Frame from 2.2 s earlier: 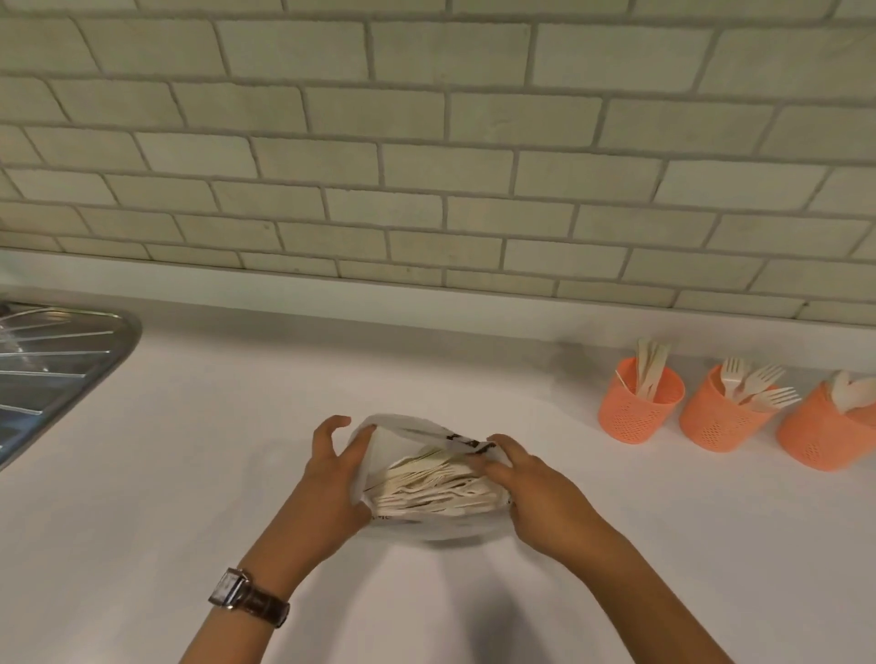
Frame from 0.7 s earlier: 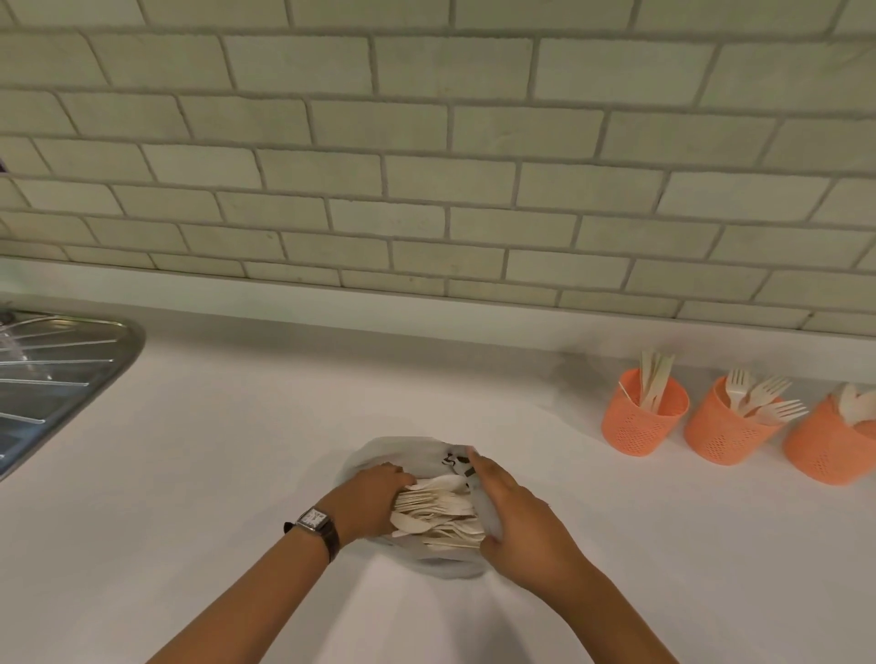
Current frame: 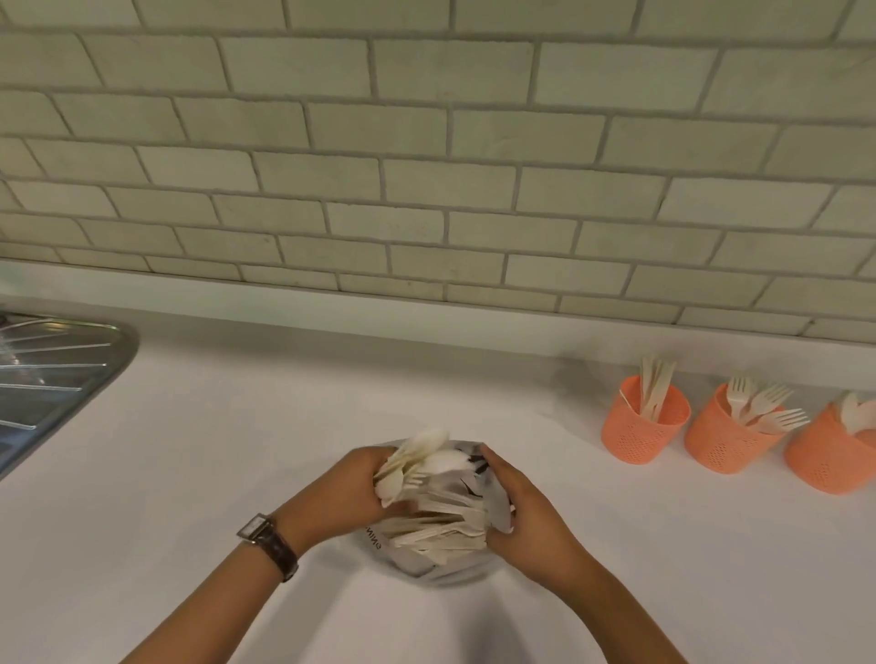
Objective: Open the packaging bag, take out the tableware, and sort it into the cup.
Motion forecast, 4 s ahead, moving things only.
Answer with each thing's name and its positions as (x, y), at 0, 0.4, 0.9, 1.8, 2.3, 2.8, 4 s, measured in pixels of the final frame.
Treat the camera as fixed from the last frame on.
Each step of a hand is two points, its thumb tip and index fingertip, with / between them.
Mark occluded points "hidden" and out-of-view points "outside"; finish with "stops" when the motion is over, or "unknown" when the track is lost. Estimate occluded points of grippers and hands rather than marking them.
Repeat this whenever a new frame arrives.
translucent plastic bag: (438, 518) (420, 510) (391, 518) stops
bunch of mixed plastic cutlery: (408, 472) (381, 421) (481, 487) (790, 571) (875, 526) (868, 506) (854, 538)
left hand: (424, 504)/(417, 486) (408, 445)/(405, 425) (522, 479)/(516, 466) (866, 575)/(816, 548) outside outside outside
right hand: (493, 532)/(479, 446) (493, 516)/(493, 437) (530, 506)/(525, 500) (833, 588)/(827, 553) outside/(819, 572) outside outside

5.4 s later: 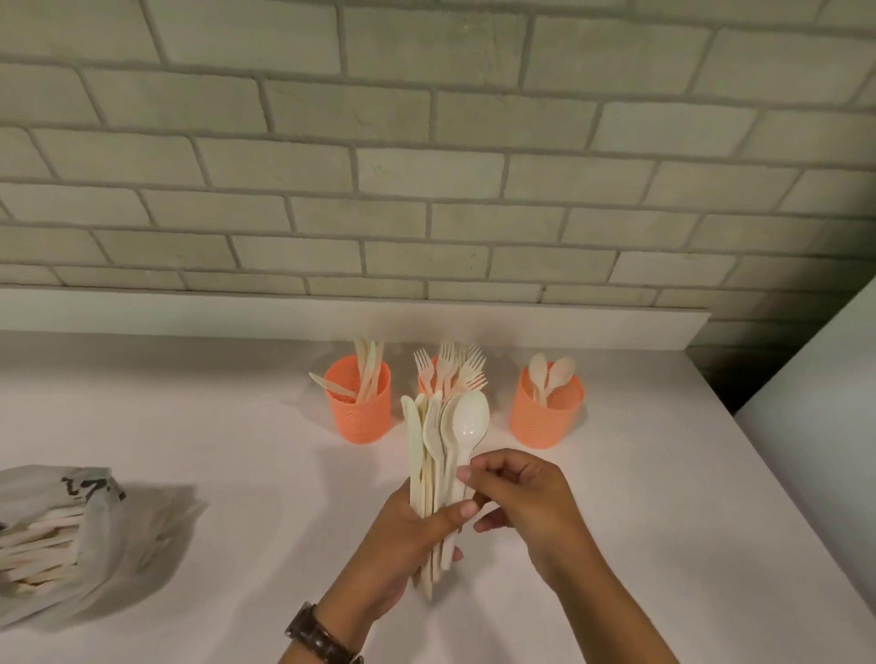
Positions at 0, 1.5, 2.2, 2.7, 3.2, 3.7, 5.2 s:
bunch of mixed plastic cutlery: (431, 490) (424, 478) (421, 474) (418, 468) (427, 468) (411, 461) (387, 459)
white plastic spoon: hidden (446, 450) (548, 367) hidden hidden hidden hidden
white plastic spoon: hidden hidden (440, 444) (433, 440) (532, 382) (555, 381) hidden
left hand: (479, 507)/(472, 480) (462, 490)/(462, 481) (460, 476)/(457, 481) (459, 472)/(447, 478) (465, 472)/(460, 477) (442, 454)/(435, 473) (424, 482)/(418, 468)
right hand: (455, 475)/(462, 476) (471, 456)/(475, 464) (545, 380)/(550, 378) (520, 381)/(526, 388) (533, 388)/(536, 394) (566, 371)/(569, 363) (379, 485)/(400, 456)

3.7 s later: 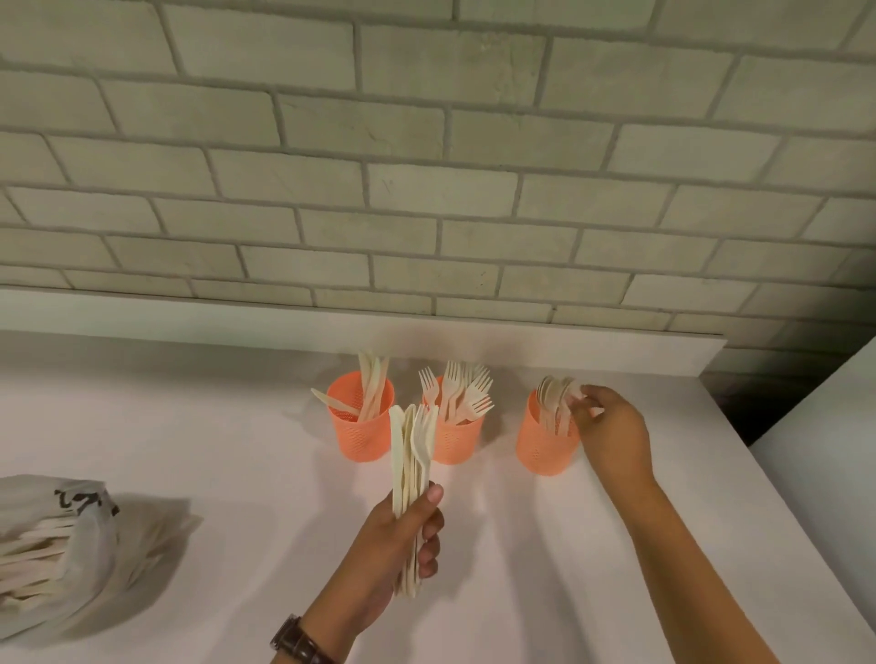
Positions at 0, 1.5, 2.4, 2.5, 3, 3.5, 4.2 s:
bunch of mixed plastic cutlery: (411, 490) (386, 486) (387, 488) (380, 485) (357, 488) (341, 492) (311, 461)
bunch of white plastic knives: hidden hidden (414, 486) (413, 484) (413, 482) (406, 475) (357, 480)
left hand: (443, 485)/(436, 503) (424, 512)/(418, 496) (401, 499)/(416, 469) (403, 491)/(416, 465) (403, 502)/(394, 493) (390, 490)/(371, 492) (339, 475)/(322, 474)
right hand: (575, 398)/(579, 389) (376, 516)/(400, 485) (412, 500)/(404, 497) (411, 497)/(402, 487) (407, 488)/(389, 486) (404, 488)/(393, 478) (340, 484)/(328, 493)

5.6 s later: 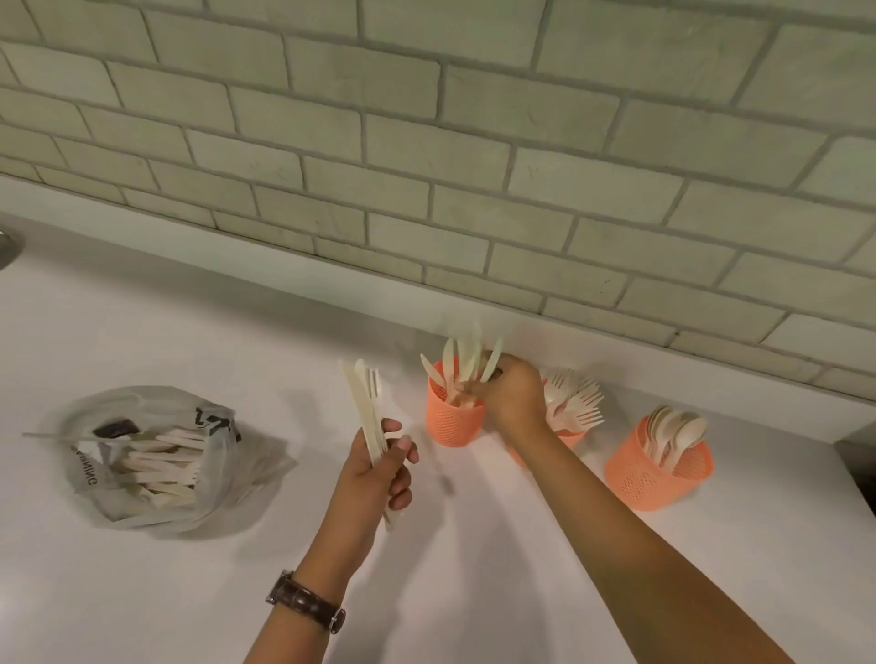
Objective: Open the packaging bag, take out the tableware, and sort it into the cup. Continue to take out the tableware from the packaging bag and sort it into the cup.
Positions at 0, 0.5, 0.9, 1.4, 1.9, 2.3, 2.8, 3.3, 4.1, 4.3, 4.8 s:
translucent plastic bag: (148, 459) (148, 459) (148, 459) (148, 459) (148, 459) (148, 459) (148, 459) (148, 459) (148, 459) (148, 459) (205, 462)
bunch of mixed plastic cutlery: (372, 435) (440, 453) hidden hidden hidden hidden hidden hidden hidden hidden hidden
few white plastic knives: hidden hidden (507, 437) (502, 355) (467, 371) (467, 371) (467, 371) (467, 371) (467, 371) hidden hidden
white plastic fork: (379, 424) (389, 434) (397, 442) (407, 451) (439, 456) (561, 491) (608, 390) hidden hidden hidden hidden
white plastic spoon: hidden hidden (487, 451) (389, 447) (425, 449) (557, 491) (516, 460) (629, 427) (704, 460) hidden hidden
left hand: (404, 440)/(403, 429) (438, 457)/(480, 437) (487, 473)/(511, 469) (398, 465)/(422, 463) (430, 468)/(453, 470) (550, 507)/(575, 509) (507, 481)/(518, 462) (609, 438)/(613, 437) (451, 455)/(459, 447) (247, 461)/(254, 451) (77, 462)/(82, 423)
right hand: (454, 385)/(470, 367) (477, 466)/(486, 481) (486, 474)/(494, 473) (492, 368)/(493, 364) (476, 435)/(473, 434) (560, 501)/(561, 498) (608, 396)/(620, 392) (621, 521)/(620, 516) (503, 540)/(496, 535) (374, 521)/(363, 516) (131, 457)/(136, 436)

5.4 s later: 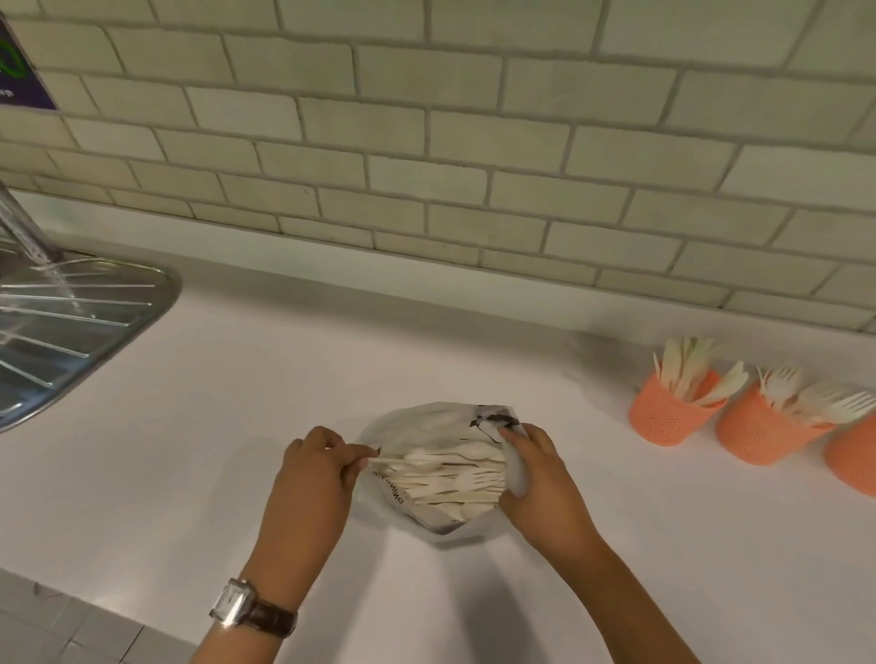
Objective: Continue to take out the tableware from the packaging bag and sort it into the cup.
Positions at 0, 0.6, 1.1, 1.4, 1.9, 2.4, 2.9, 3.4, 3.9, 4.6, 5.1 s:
bunch of plastic spoons and forks: (445, 475) (468, 472) (463, 468) (464, 467) (469, 454) (474, 453) (407, 438) (438, 377) (598, 412) (687, 417) (732, 417)
left hand: (356, 456)/(371, 449) (445, 484)/(450, 444) (437, 503)/(436, 467) (444, 500)/(436, 472) (463, 469)/(440, 462) (454, 460)/(444, 443) (392, 476)/(398, 464) (456, 440)/(455, 407) (647, 466)/(621, 438) (735, 478)/(710, 430) (685, 489)/(659, 374)
right hand: (506, 495)/(495, 428) (503, 496)/(493, 421) (506, 479)/(491, 409) (502, 476)/(490, 405) (497, 479)/(485, 405) (515, 460)/(501, 404) (512, 437)/(495, 409) (546, 431)/(518, 427) (620, 475)/(584, 439) (605, 463)/(642, 417) (654, 404)/(649, 394)

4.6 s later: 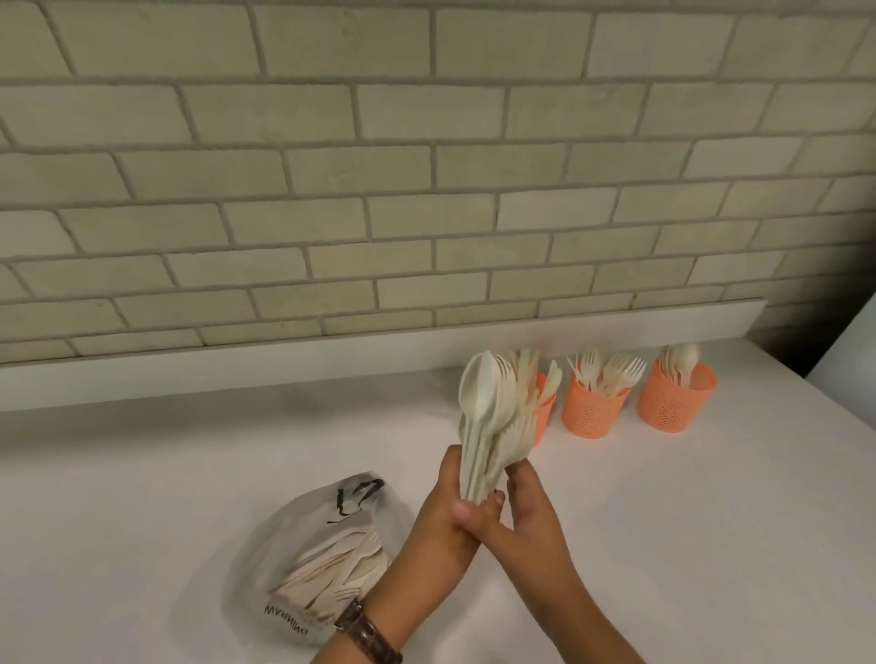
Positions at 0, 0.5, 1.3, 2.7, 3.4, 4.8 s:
bunch of plastic spoons and forks: (489, 438) (519, 426) (512, 432) (816, 440) (801, 438) (875, 415)
white plastic spoon: hidden hidden hidden (778, 434) (757, 434) (703, 363)
left hand: (535, 477)/(514, 440) (514, 498)/(460, 407) (461, 449)/(494, 437) (777, 444)/(814, 436) (746, 443)/(777, 446) (705, 371)/(699, 371)
right hand: (435, 507)/(468, 446) (467, 433)/(460, 426) (446, 473)/(455, 450) (806, 458)/(774, 472) (801, 448)/(749, 441) (866, 418)/(835, 436)

